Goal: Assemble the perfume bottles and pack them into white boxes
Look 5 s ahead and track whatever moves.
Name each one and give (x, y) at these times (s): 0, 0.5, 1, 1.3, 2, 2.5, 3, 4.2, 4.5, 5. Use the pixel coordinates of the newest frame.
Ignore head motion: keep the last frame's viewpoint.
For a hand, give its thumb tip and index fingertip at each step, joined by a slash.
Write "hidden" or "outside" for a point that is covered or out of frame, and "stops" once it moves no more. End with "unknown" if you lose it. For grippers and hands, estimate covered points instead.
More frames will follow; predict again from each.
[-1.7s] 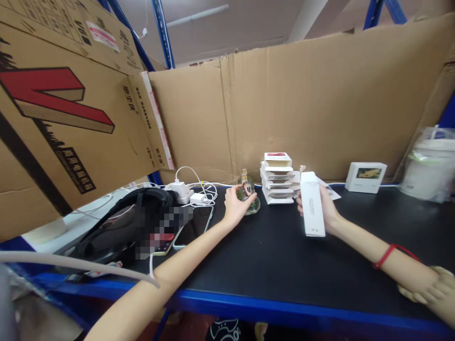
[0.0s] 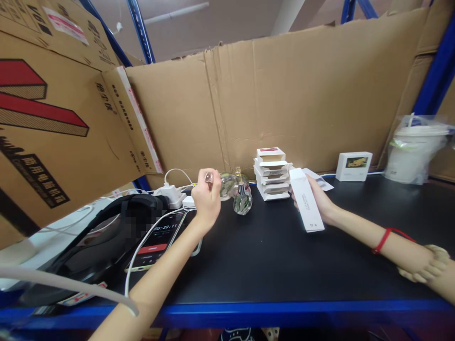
round glass perfume bottle with silver cap: (223, 186) (254, 216) (248, 209) (247, 207) (242, 206) (259, 199) (269, 199) hidden hidden hidden
white perfume box: (306, 201) (312, 201) (312, 210) (312, 211) (289, 206) (276, 204) (275, 207) (273, 206) stops
left hand: (216, 173)/(218, 178) (253, 196)/(250, 207) (255, 213)/(248, 197) (254, 211)/(248, 201) (249, 208)/(241, 204) (267, 200)/(256, 187) (277, 205)/(263, 192) (269, 201)/(268, 198) (262, 201)/(263, 195) (258, 199)/(255, 185)
right hand: (300, 176)/(292, 187) (301, 181)/(295, 194) (292, 187)/(289, 201) (292, 181)/(289, 201) (294, 178)/(285, 192) (277, 206)/(275, 192) (274, 218)/(266, 197) (273, 206)/(270, 188) (279, 208)/(276, 181) (281, 202)/(276, 188)

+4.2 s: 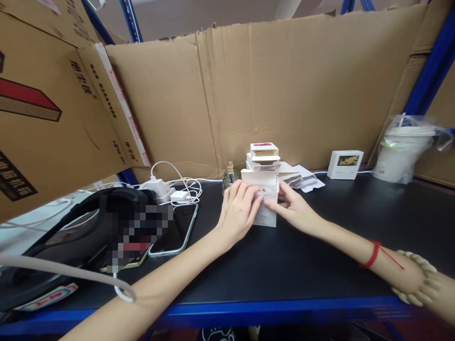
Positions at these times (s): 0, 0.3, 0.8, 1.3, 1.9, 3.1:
left hand: (260, 197)/(259, 194) (252, 197)/(254, 191) (248, 194)/(245, 180) (247, 195)/(247, 179) (246, 197)/(256, 188) (257, 199)/(259, 189)
right hand: (264, 202)/(262, 184) (269, 205)/(268, 176) (272, 199)/(268, 184) (274, 196)/(271, 178) (272, 201)/(269, 175) (275, 189)/(268, 191)

